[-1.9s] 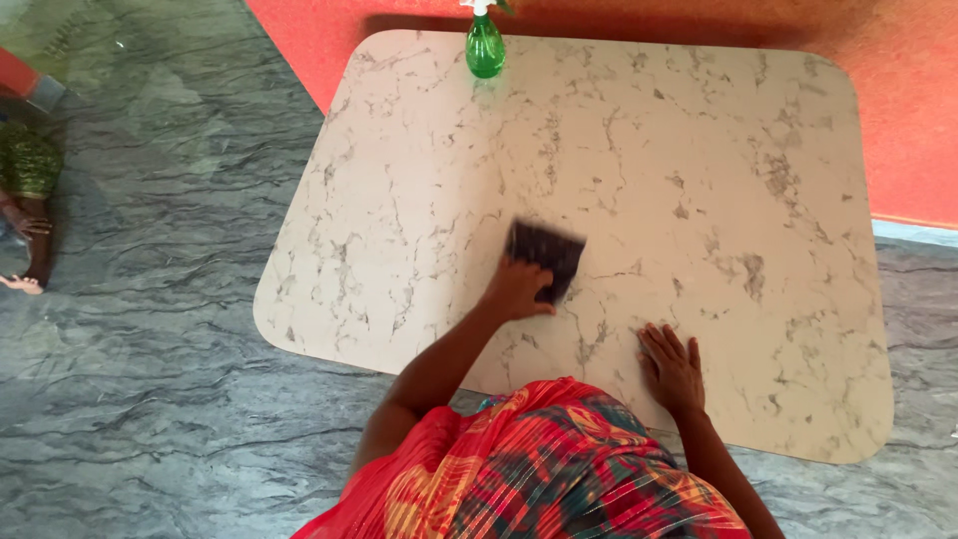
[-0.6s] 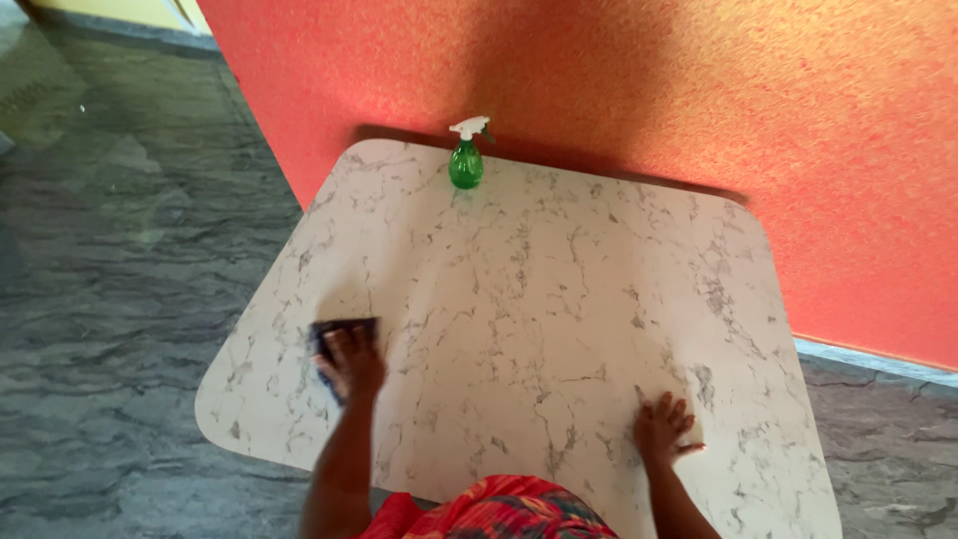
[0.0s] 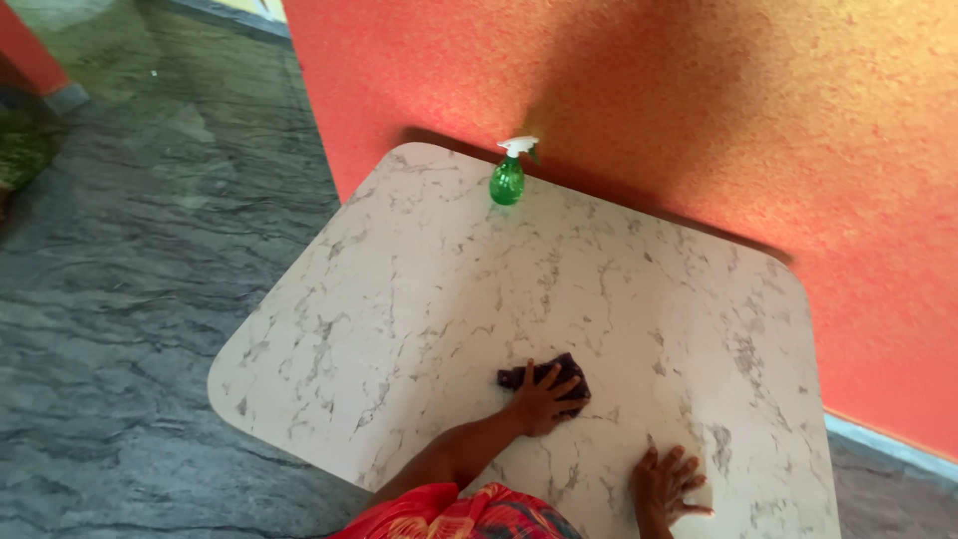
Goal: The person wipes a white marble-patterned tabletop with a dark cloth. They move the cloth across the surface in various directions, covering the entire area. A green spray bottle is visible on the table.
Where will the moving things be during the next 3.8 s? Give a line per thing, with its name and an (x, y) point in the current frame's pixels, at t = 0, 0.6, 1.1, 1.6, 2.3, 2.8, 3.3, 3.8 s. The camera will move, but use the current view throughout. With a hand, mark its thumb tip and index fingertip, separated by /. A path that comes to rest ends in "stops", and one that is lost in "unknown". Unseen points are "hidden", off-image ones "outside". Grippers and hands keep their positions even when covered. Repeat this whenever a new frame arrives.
dark patterned cloth: (552, 383) (363, 348) (444, 357) (548, 416) (356, 326) (478, 376) (518, 443) (509, 423)
left hand: (573, 422)/(588, 404) (389, 362)/(392, 338) (486, 375)/(477, 347) (561, 471)/(576, 454) (386, 347)/(381, 320) (512, 427)/(508, 398) (499, 395)/(527, 400) (489, 388)/(503, 386)
right hand: (655, 439)/(687, 438) (654, 434)/(690, 433) (657, 438)/(693, 438) (649, 445)/(684, 442) (643, 443)/(681, 441) (637, 447)/(674, 447) (553, 448)/(546, 429) (531, 447)/(553, 427)

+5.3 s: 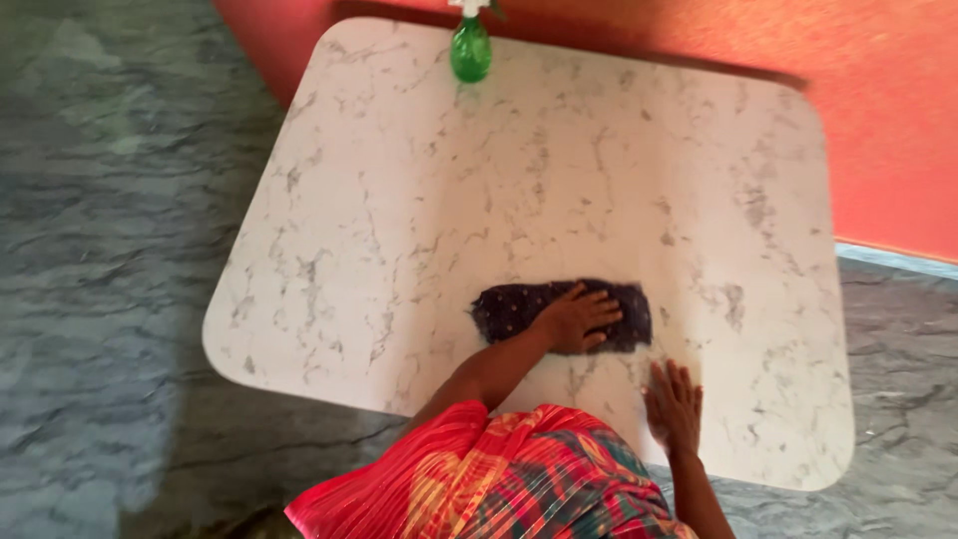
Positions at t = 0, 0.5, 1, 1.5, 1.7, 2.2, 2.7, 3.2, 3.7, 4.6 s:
dark patterned cloth: (563, 316) (401, 257) (394, 309) (563, 382) (559, 384) (611, 400) (634, 406) (538, 356) (397, 343) (607, 355)
left hand: (602, 340)/(619, 317) (424, 262)/(407, 230) (431, 301)/(428, 275) (579, 396)/(586, 379) (521, 371)/(526, 345) (542, 401)/(560, 371) (561, 398)/(587, 378) (465, 344)/(488, 325) (323, 363)/(341, 328) (390, 292)/(380, 265)
right hand: (643, 387)/(655, 356) (640, 380)/(653, 352) (644, 379)/(659, 354) (655, 377)/(661, 355) (613, 377)/(607, 364) (616, 422)/(593, 394) (617, 420)/(611, 390) (516, 374)/(516, 343) (394, 376)/(378, 347) (582, 354)/(632, 354)

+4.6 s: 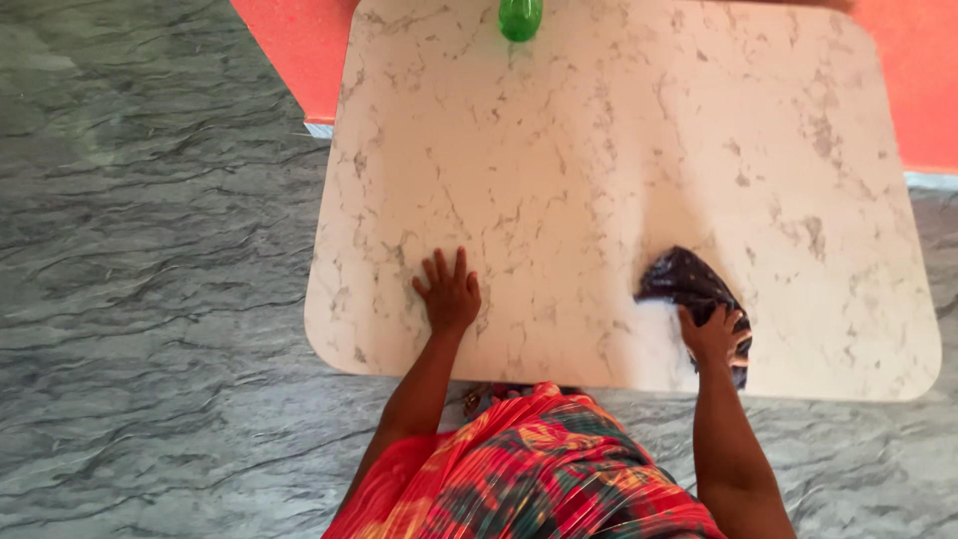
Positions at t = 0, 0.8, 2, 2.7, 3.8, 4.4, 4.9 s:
dark patterned cloth: (700, 302) (528, 204) (575, 81) (511, 239) (470, 325) (425, 234) (431, 269)
left hand: (474, 275)/(460, 249) (466, 267)/(452, 243) (454, 262)/(441, 238) (476, 276)/(447, 250) (451, 317)/(458, 296) (382, 276)/(390, 267) (461, 272)/(474, 247)
right hand: (677, 306)/(724, 298) (491, 227)/(503, 182) (555, 72)/(570, 50) (498, 276)/(486, 241) (496, 304)/(479, 273) (496, 242)/(485, 234) (537, 277)/(530, 254)

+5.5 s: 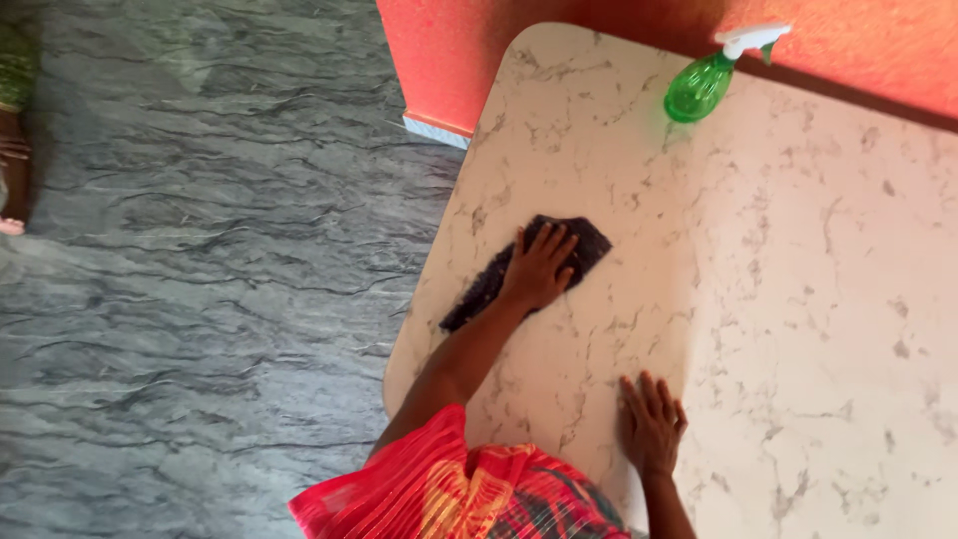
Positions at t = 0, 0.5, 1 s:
dark patterned cloth: (530, 271) (479, 221) (448, 277)
left hand: (570, 269)/(573, 235) (509, 208)/(499, 176) (480, 278)/(462, 245)

